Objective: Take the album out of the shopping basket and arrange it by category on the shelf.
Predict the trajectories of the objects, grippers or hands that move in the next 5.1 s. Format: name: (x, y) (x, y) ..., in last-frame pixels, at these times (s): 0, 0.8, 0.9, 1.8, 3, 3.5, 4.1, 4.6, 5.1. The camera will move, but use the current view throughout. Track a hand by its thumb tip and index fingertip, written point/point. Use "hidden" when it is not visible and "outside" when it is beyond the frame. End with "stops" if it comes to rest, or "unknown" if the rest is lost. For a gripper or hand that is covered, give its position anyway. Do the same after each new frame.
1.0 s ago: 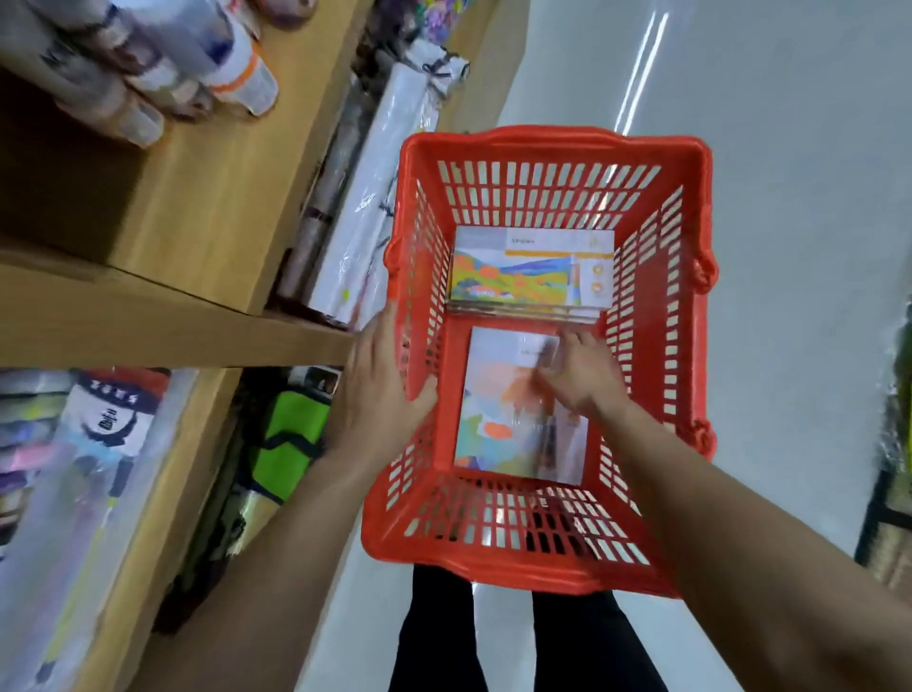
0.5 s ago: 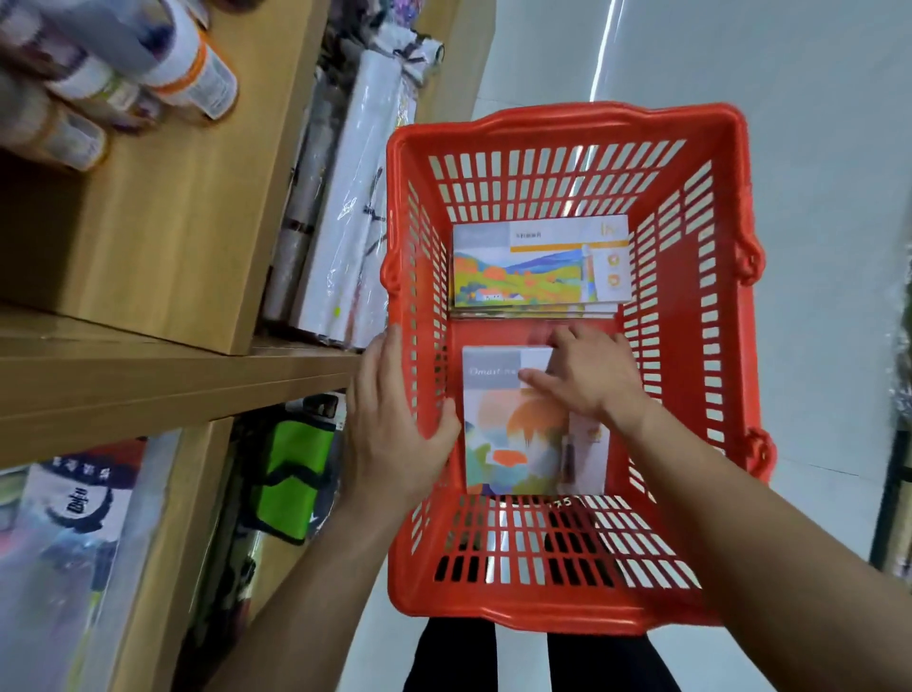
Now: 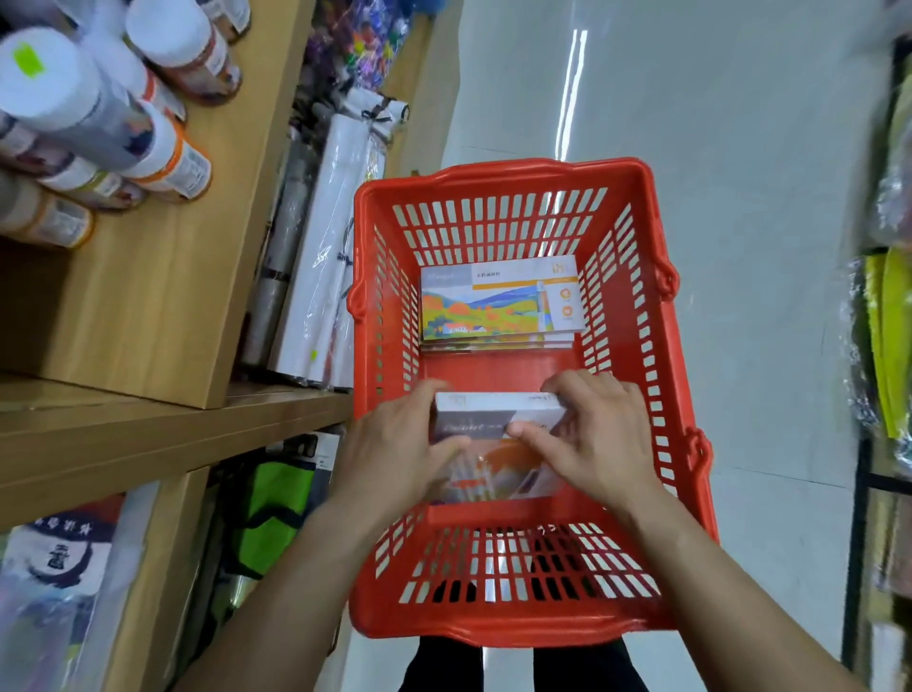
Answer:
square album with orange and teal abstract cover: (497, 448) (448, 325) (425, 326) (413, 375) (419, 428) outside hidden hidden hidden
stack of narrow albums with colorful landscape covers: (500, 301) (500, 301) (500, 301) (502, 303) (562, 312) (555, 343) hidden hidden hidden
left hand: (470, 435)/(448, 382) (366, 267)/(365, 285) (342, 255)/(339, 265) (366, 344)/(349, 344) (372, 410)/(338, 433) outside unknown
right hand: (513, 421)/(549, 405) (547, 461)/(581, 408) (545, 450)/(577, 404) (529, 320)/(565, 333) (575, 327)/(673, 288) (693, 350)/(790, 176) unknown

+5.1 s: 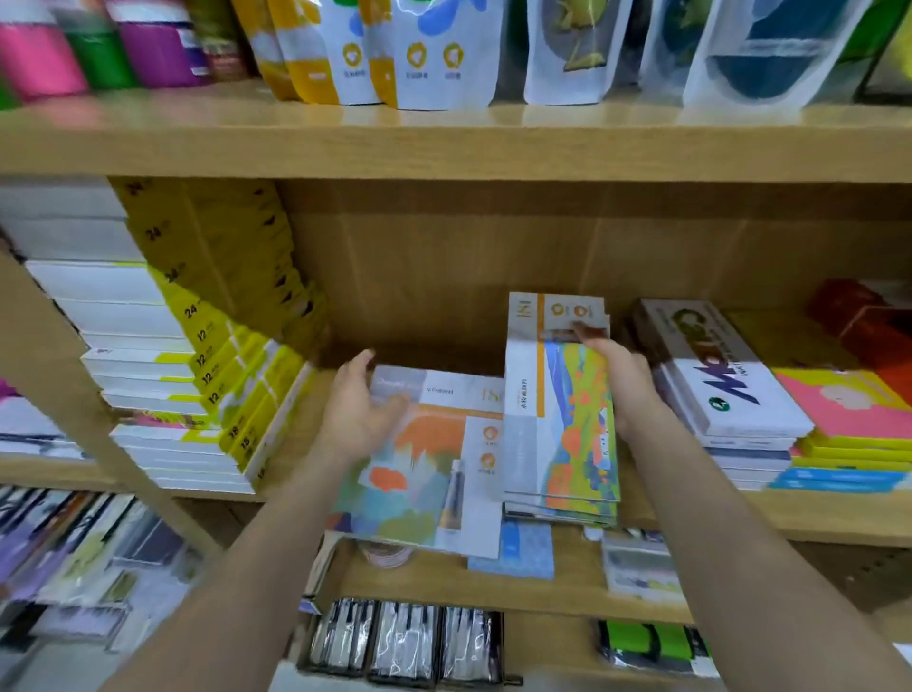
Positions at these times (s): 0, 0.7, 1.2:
square album with orange and teal abstract cover: (423, 459) (389, 408) (389, 408)
stack of narrow albums with colorful landscape covers: (560, 407) (548, 416) (597, 384)
left hand: (405, 393)/(368, 356) (547, 511)/(507, 410) (583, 459)/(548, 378)
right hand: (572, 329)/(589, 350) (580, 373)/(576, 385) (633, 469)/(648, 435)

